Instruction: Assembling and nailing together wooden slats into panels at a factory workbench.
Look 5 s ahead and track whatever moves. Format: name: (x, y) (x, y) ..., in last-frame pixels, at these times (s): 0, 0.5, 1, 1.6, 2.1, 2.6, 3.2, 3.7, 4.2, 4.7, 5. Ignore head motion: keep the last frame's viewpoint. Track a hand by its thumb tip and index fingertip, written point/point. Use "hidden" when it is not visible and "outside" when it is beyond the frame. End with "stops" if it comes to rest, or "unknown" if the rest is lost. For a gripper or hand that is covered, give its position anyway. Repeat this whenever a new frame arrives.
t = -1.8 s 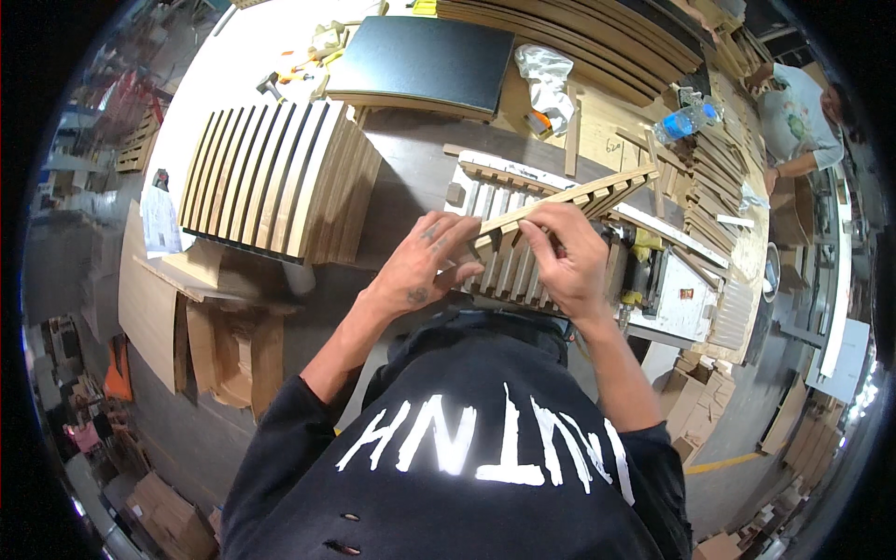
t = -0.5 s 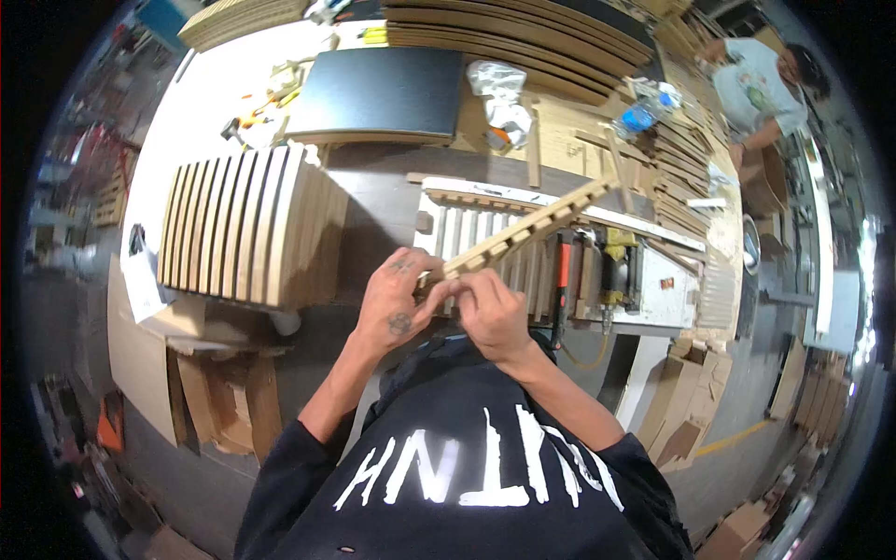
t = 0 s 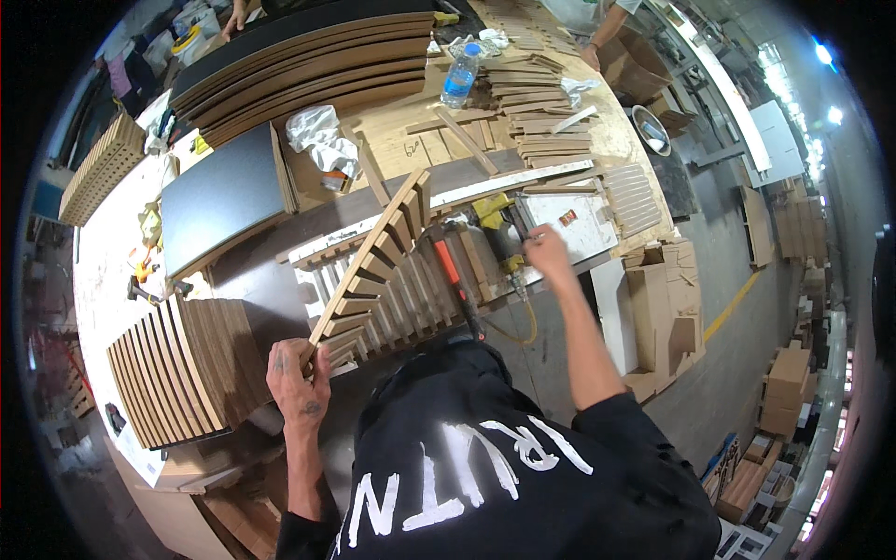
slatted wooden panel with black backing: (371, 266) (364, 278) (367, 272) (375, 279) (345, 282) (335, 309) (348, 281) (344, 292) (339, 297) (339, 301) (338, 305)
red-handled metal file: (521, 221) (530, 188) (517, 177) stops
left hand: (324, 348)/(309, 348) (333, 364)/(298, 348) (326, 358)/(308, 329) (440, 154)/(450, 173) (220, 163)/(238, 171) (218, 357)/(222, 346) (360, 298)/(337, 246) (381, 292)/(378, 253) (374, 292)/(373, 253) (379, 292)/(378, 256) (374, 301)/(372, 263)
right hand: (529, 243)/(533, 235) (511, 149)/(515, 134) (417, 319)/(430, 275) (321, 364)/(376, 323) (415, 339)/(424, 302) (415, 276)/(401, 255) (428, 265)/(417, 233) (425, 269)/(430, 220) (405, 272)/(412, 226) (439, 254)/(432, 236) (411, 276)/(405, 243)

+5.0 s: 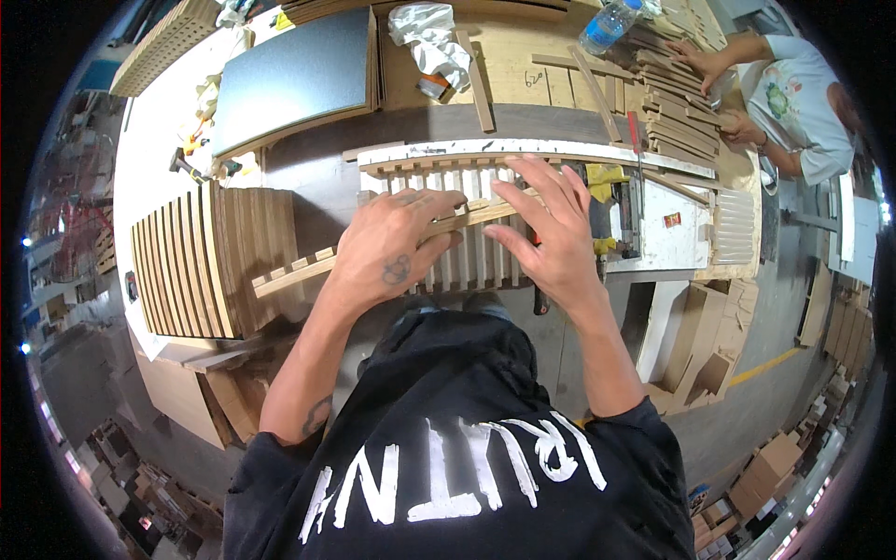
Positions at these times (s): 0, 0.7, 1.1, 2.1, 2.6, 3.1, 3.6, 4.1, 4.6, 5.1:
slatted wooden panel with black backing: (398, 239) (395, 249) (397, 245) (394, 222) (400, 217) (398, 205) (398, 216) (387, 218) (396, 202) (402, 206)
yellow pneumatic nail gun: (608, 199) (608, 199) (608, 199) (608, 199) (610, 199) (619, 176) (669, 283) (606, 269) (588, 257) (568, 243)
left hand: (442, 245)/(454, 199) (441, 257)/(452, 211) (443, 251)/(450, 207) (456, 220)/(474, 160) (452, 212)/(466, 158) (444, 198)/(445, 153) (453, 208)/(460, 166) (445, 204)/(450, 163) (472, 199)/(481, 155) (457, 191)/(465, 152)
right hand: (497, 230)/(503, 190) (495, 240)/(495, 207) (491, 234)/(495, 198) (540, 249)/(551, 228) (588, 214)/(608, 194) (602, 192)/(639, 176) (659, 273)/(664, 261) (576, 287)/(588, 275) (545, 245)/(554, 231) (559, 247)/(565, 236)

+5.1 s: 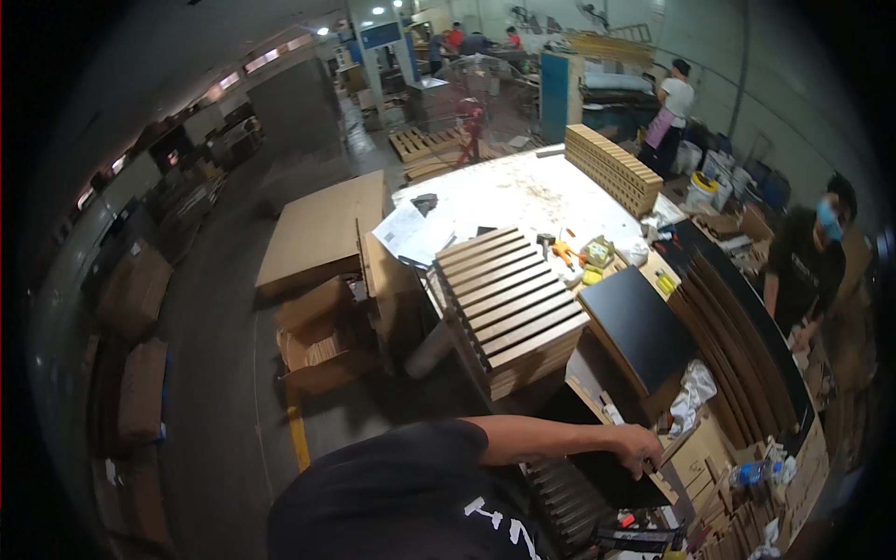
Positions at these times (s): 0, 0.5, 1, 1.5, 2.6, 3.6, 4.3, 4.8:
slatted wooden panel with black backing: (605, 455) (589, 446) (599, 445) (609, 459) (608, 468) (626, 461) (610, 456) (605, 451)
yellow pneumatic nail gun: (647, 540) outside (615, 558) outside outside outside (642, 543) (642, 543)
right hand: (631, 543)/(637, 543) outside outside outside outside outside unknown

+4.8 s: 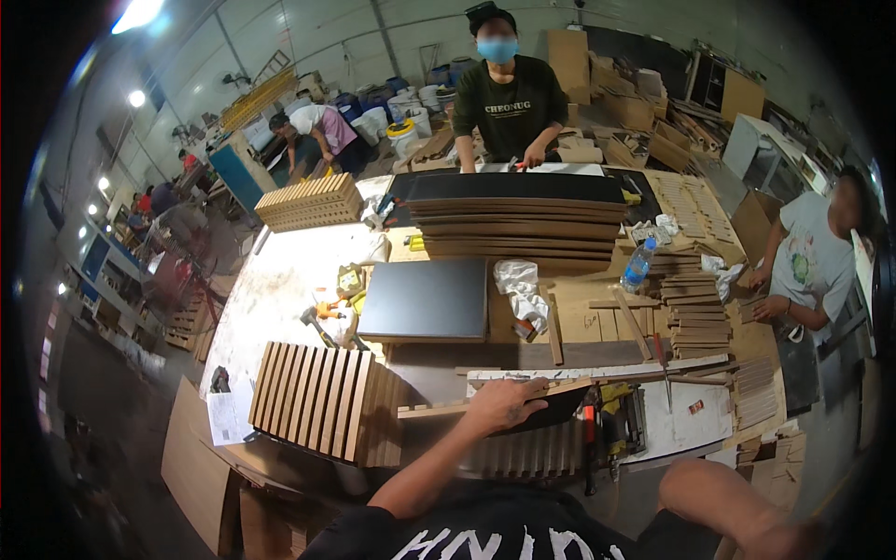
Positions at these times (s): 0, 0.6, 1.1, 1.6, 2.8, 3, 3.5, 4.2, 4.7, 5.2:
slatted wooden panel with black backing: (493, 410) (492, 417) (502, 419) (507, 422) (506, 409) stops
yellow pneumatic nail gun: (616, 414) (616, 414) (616, 414) (610, 406) (590, 466) (597, 455) (585, 449) (577, 446) (567, 445) (563, 444)
left hand: (544, 407)/(542, 385) (543, 413)/(540, 398) (543, 424)/(540, 401) (541, 429)/(543, 406) (533, 409)/(538, 382) stops

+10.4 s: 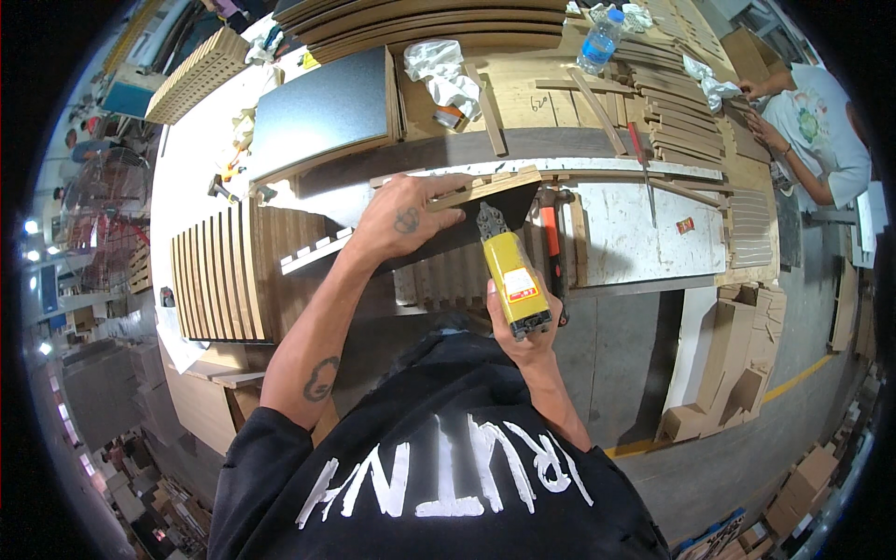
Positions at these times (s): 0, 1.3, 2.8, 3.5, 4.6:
yellow pneumatic nail gun: (514, 276) (514, 272) hidden (627, 216) (627, 216)
left hand: (460, 220)/(461, 183) (459, 217)/(462, 182) (495, 222)/(485, 200) (413, 248)/(404, 221) (295, 269)/(308, 251)
right hand: (489, 293)/(507, 269) (488, 291)/(505, 268) (624, 220)/(636, 214) (514, 219)/(528, 177) (522, 166)/(516, 162)

